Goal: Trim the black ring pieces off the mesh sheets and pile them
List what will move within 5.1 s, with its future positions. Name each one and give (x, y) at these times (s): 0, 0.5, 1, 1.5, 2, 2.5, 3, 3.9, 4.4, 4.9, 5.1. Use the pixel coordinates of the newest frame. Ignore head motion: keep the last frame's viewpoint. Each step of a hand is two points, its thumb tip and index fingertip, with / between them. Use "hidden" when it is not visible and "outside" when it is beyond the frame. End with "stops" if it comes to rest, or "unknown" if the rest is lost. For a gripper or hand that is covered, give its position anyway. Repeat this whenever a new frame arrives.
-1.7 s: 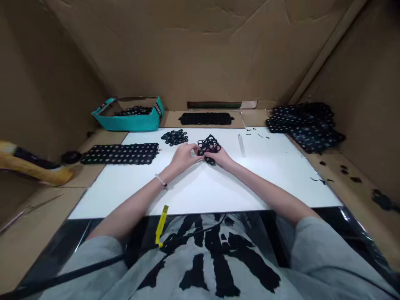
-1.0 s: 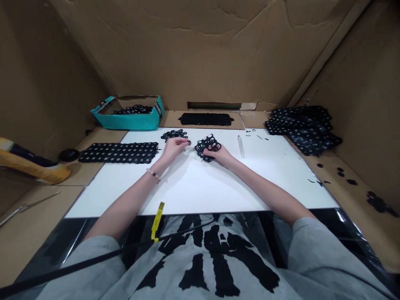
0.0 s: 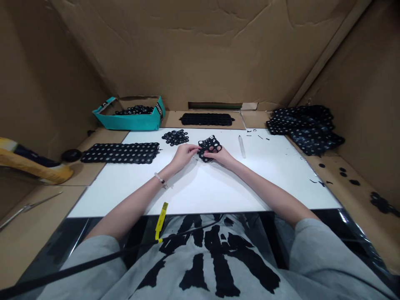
black rubber mesh remnant: (209, 148) (206, 147) (210, 145) (206, 148) (208, 146) (208, 146) (214, 145) (191, 112) (205, 119) stops
left hand: (198, 149)/(202, 149) (171, 136)/(172, 135) (202, 152)/(202, 152) (172, 131)/(176, 134) (202, 153)/(200, 152) (194, 144)/(196, 149) (171, 134)/(170, 128) (182, 153)/(188, 145) stops
right hand: (203, 155)/(207, 151) (203, 156)/(210, 150) (202, 154)/(204, 152) (201, 156)/(210, 155) (202, 153)/(204, 155) (201, 155)/(205, 155) (219, 154)/(227, 154) (206, 97)/(208, 99) (222, 115)/(224, 116) (183, 119)/(182, 115) (186, 118)/(186, 116)

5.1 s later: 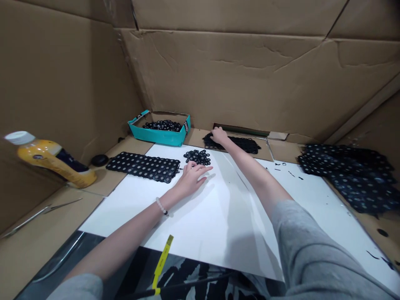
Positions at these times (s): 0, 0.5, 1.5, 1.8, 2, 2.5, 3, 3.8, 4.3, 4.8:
black ring-filled mesh sheet: (144, 166) (144, 166) (144, 166) (144, 166) (144, 166) (144, 166) (144, 166) (145, 167) (145, 168) (121, 150)
white craft knife: (270, 179) (270, 179) (270, 179) (270, 179) (270, 179) (270, 179) (270, 179) (270, 179) (264, 178) (286, 172)
left hand: (205, 178)/(213, 168) (206, 179)/(214, 171) (208, 181)/(215, 174) (208, 181)/(215, 174) (208, 181)/(216, 175) (207, 182)/(216, 175) (207, 181)/(216, 175) (169, 162)/(171, 160) (168, 162)/(165, 160) (117, 129)/(113, 125)

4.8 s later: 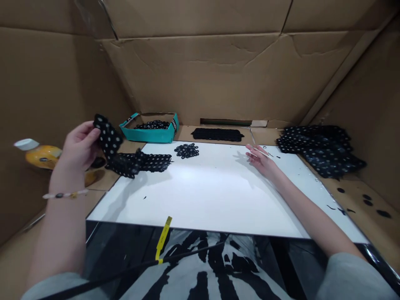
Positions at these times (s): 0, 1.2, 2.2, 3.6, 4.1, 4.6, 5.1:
black ring-filled mesh sheet: (114, 148) hidden (190, 177) (189, 178) (193, 177) stops
white craft knife: (261, 152) (258, 135) (241, 166) (236, 171) (243, 165) (241, 167) (239, 168)
right hand: (251, 151)/(252, 147) (248, 124)/(244, 127) (226, 166)/(229, 169) (222, 170)/(225, 174) (227, 165)/(231, 169) (226, 166)/(228, 170) (224, 167)/(227, 171)

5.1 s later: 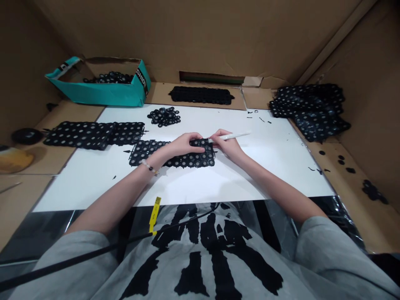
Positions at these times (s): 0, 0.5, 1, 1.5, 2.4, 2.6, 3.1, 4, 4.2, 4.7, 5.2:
black ring-filled mesh sheet: (173, 153) (172, 153) (172, 153) (177, 154) (176, 155) (176, 155) (176, 154) (181, 156) (181, 155) (181, 155) (185, 155)
white craft knife: (229, 137) (231, 137) (226, 143) (230, 137) (224, 142) (225, 140) (225, 142) (224, 140) (221, 143) (224, 141) (229, 134)
right hand: (210, 137)/(213, 141) (211, 142)/(214, 144) (208, 142)/(212, 147) (211, 137)/(213, 141) (207, 140)/(210, 145) (208, 140)/(211, 144) (207, 144)/(209, 148) (206, 141)/(209, 145) (204, 142)/(208, 146) (206, 144)/(209, 148) (210, 139)/(214, 144)

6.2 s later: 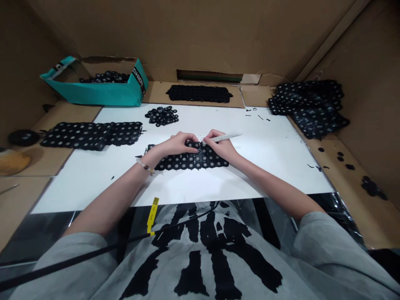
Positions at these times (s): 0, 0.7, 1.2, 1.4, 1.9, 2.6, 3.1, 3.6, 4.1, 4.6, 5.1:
black ring-filled mesh sheet: (186, 157) (186, 157) (186, 156) (186, 157) (190, 156) (190, 156) (192, 155) (199, 155) (199, 156) (199, 155) (204, 155)
left hand: (199, 150)/(198, 147) (198, 154)/(197, 147) (199, 152)/(202, 141) (200, 151)/(202, 141) (200, 147)/(198, 147) (200, 153)/(200, 144) (201, 150)/(204, 140) (200, 147)/(197, 146) (200, 150)/(199, 149) (199, 151)/(201, 141) (198, 148)/(196, 146)

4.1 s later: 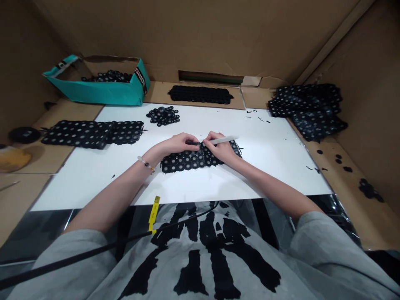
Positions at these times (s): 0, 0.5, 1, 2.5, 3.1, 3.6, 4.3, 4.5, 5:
black ring-filled mesh sheet: (200, 156) (200, 156) (204, 155) (206, 155) (212, 154) stops
left hand: (201, 151)/(199, 150) (200, 151)/(201, 141) (199, 148)/(196, 146) (200, 152)/(201, 144) (201, 148)/(200, 147) (201, 146)/(200, 149) (201, 153)/(202, 142) stops

